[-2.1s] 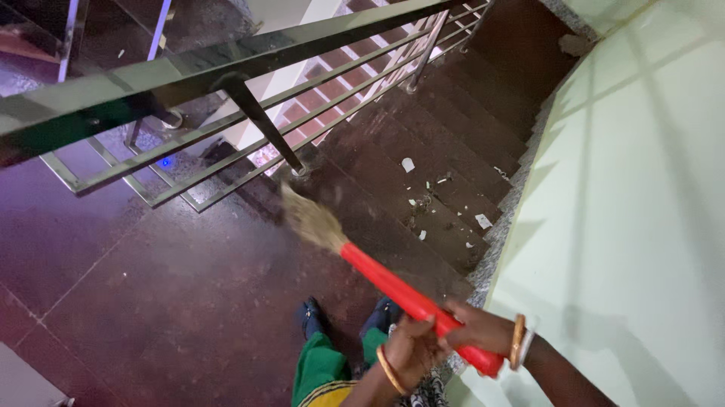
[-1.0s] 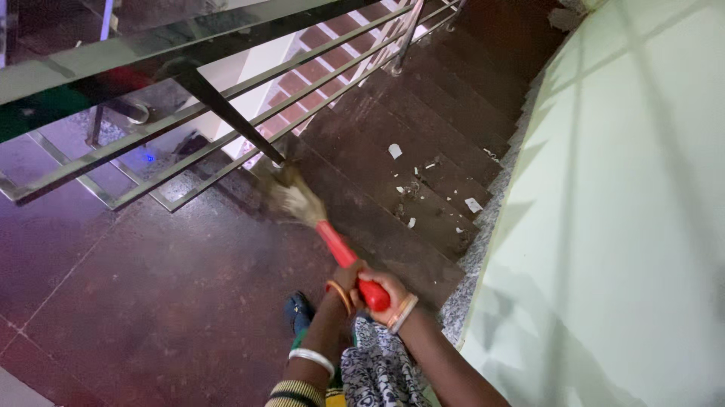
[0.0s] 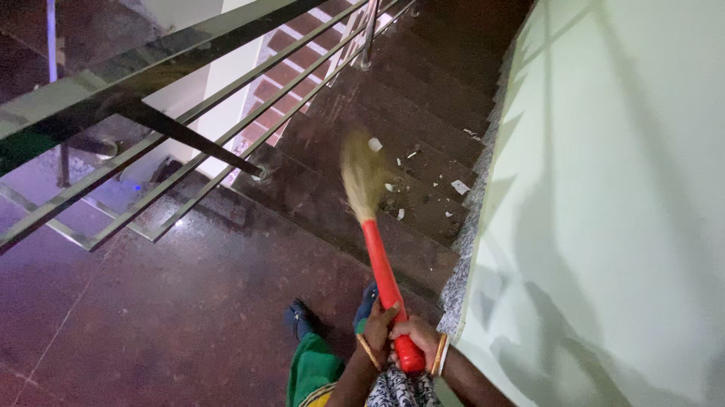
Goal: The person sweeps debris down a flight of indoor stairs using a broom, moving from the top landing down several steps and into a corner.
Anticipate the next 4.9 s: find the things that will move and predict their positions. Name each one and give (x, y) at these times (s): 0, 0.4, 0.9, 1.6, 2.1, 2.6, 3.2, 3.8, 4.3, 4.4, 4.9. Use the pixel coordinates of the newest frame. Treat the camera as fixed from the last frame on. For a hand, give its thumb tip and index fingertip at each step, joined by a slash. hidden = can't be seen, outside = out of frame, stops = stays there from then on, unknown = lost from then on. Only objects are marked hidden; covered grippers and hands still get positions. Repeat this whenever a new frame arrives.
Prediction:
grass broom with red handle: (376, 249) (351, 263) (429, 225) (475, 269) (406, 226) (399, 269) (300, 219) (301, 183) (390, 203) (404, 180) (402, 119)
left hand: (397, 304)/(395, 293) (394, 280)/(410, 279) (480, 281)/(492, 277) (509, 285)/(528, 294) (446, 299)/(437, 286) (426, 310)/(415, 310) (340, 263)/(340, 268) (309, 238)/(307, 250) (362, 232)/(366, 233) (365, 222)/(372, 219) (384, 151)/(384, 172)
right hand: (393, 330)/(390, 329) (381, 303)/(378, 291) (496, 311)/(502, 279) (512, 314)/(513, 306) (445, 337)/(449, 300) (414, 327)/(407, 329) (329, 289)/(328, 294) (292, 255)/(288, 256) (344, 241)/(341, 242) (360, 239)/(356, 237) (372, 179)/(360, 179)

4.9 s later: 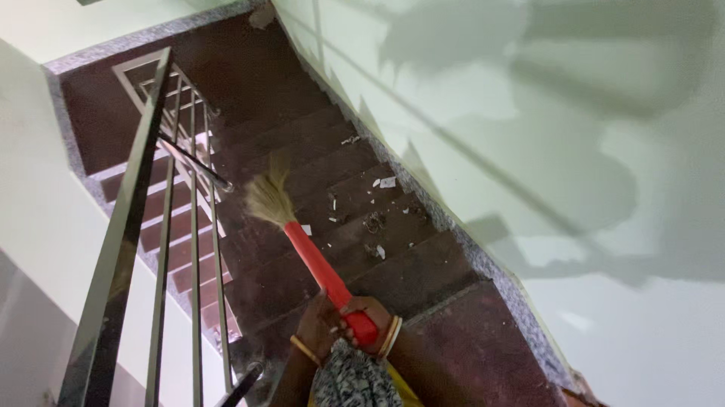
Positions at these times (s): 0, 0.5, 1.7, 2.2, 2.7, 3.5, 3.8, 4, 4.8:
grass broom with red handle: (306, 249) (342, 224) (396, 341) (391, 330) (410, 343) (401, 345) (417, 367) (429, 348) (411, 343)
left hand: (325, 290)/(344, 299) (340, 254)/(356, 263) (379, 348)/(376, 362) (365, 373)/(363, 383) (381, 370)/(372, 390) (382, 369)/(371, 387) (392, 371)/(373, 379) (409, 363)/(398, 373) (396, 370)/(398, 384)
right hand: (343, 313)/(334, 324) (344, 268)/(332, 272) (369, 352)/(361, 351) (353, 379)/(343, 379) (377, 376)/(369, 378) outside/(367, 385) (384, 381)/(380, 369) (406, 376)/(398, 371) (376, 371)/(371, 368)

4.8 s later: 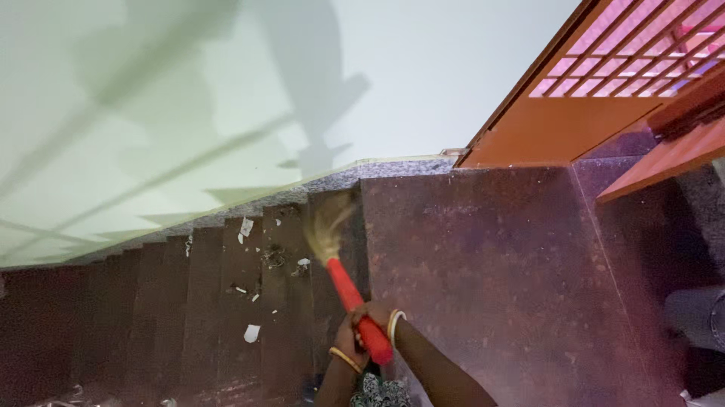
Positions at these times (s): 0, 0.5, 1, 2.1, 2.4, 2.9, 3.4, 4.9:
grass broom with red handle: (341, 279) (363, 291) (308, 331) (338, 308) (354, 294) (342, 298) (316, 295) (316, 325)
left hand: (352, 304)/(364, 307) (379, 332)/(389, 339) (330, 348)/(349, 347) (354, 359)/(366, 361) (356, 330)/(369, 335) (360, 345)/(365, 342) (329, 330)/(344, 332) (325, 364)/(334, 363)
right hand: (354, 322)/(352, 325) (376, 356)/(373, 364) (332, 369)/(332, 381) (355, 379)/(350, 378) (355, 340)/(353, 346) (360, 357)/(355, 357) (329, 338)/(330, 340) (323, 374)/(323, 376)

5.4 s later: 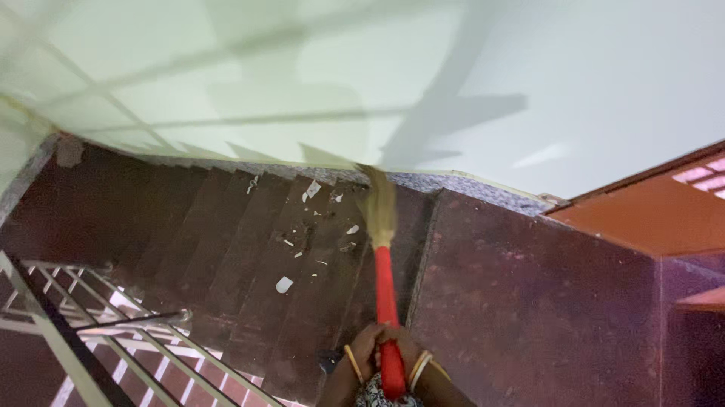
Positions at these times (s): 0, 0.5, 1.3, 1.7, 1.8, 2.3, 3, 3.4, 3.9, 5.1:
grass broom with red handle: (384, 277) (362, 226) (357, 252) (286, 236) (288, 232) (330, 263) (308, 298) (317, 315) (314, 340) (311, 323)
left hand: (387, 321)/(389, 331) (364, 244)/(374, 253) (360, 270)/(372, 275) (324, 276)/(337, 279) (327, 277)/(340, 282) (344, 280)/(358, 273) (340, 266)/(352, 252) (340, 296)/(345, 289) (335, 311)/(339, 296) (338, 282)/(337, 266)
right hand: (382, 335)/(378, 338) (366, 254)/(364, 259) (360, 282)/(358, 289) (323, 269)/(324, 279) (331, 272)/(332, 276) (341, 279)/(343, 288) (356, 260)/(346, 264) (347, 305)/(344, 301) (351, 316)/(343, 311) (346, 276)/(330, 278)

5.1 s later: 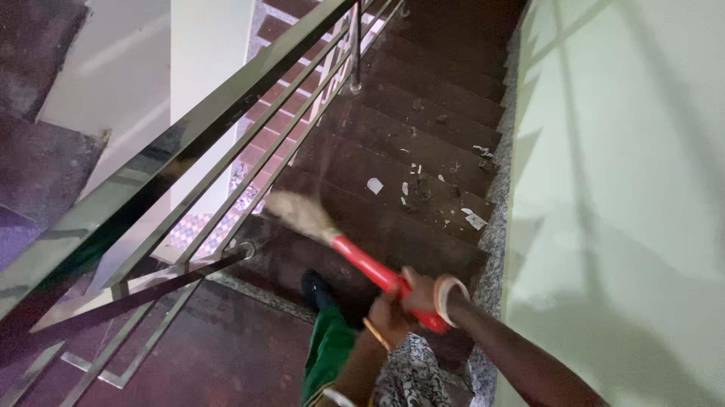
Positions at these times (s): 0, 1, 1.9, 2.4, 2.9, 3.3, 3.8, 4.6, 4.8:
grass broom with red handle: (351, 252) (361, 237) (439, 235) (399, 280) (374, 253) (369, 270) (352, 237) (437, 238) (431, 199)
left hand: (393, 285)/(410, 282) (395, 281)/(400, 274) (440, 312)/(434, 292) (408, 304)/(401, 302) (376, 315)/(367, 302) (379, 282)/(377, 283) (336, 287)/(335, 290) (379, 280)/(381, 292) (373, 265)/(375, 278)
right hand: (403, 308)/(400, 281) (403, 313)/(403, 279) (438, 332)/(435, 306) (405, 312)/(388, 316) (372, 329)/(365, 330) (364, 297)/(355, 298) (322, 303)/(318, 296) (380, 298)/(382, 285) (386, 281)/(383, 277)

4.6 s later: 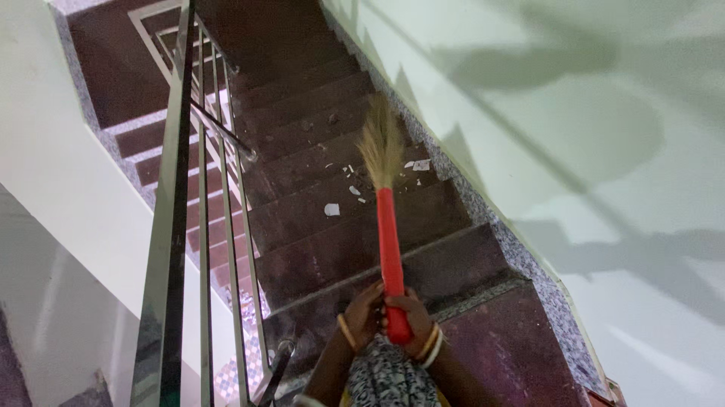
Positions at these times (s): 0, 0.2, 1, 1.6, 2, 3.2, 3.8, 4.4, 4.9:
grass broom with red handle: (387, 219) (362, 197) (352, 162) (379, 223) (386, 266) (400, 251) (407, 256) (404, 262) (403, 247)
left hand: (379, 283)/(389, 288) (365, 279)/(376, 284) (357, 181)/(364, 201) (352, 239)/(348, 260) (367, 275)/(365, 279) (378, 277)/(379, 282) (383, 276)/(379, 280) (370, 275)/(364, 281) (375, 292)/(369, 299)
right hand: (390, 294)/(386, 283) (386, 278)/(384, 276) (339, 203)/(333, 208) (336, 243)/(328, 242) (356, 272)/(354, 269) (368, 272)/(364, 272) (367, 267)/(365, 263) (356, 276)/(353, 273) (353, 301)/(347, 294)

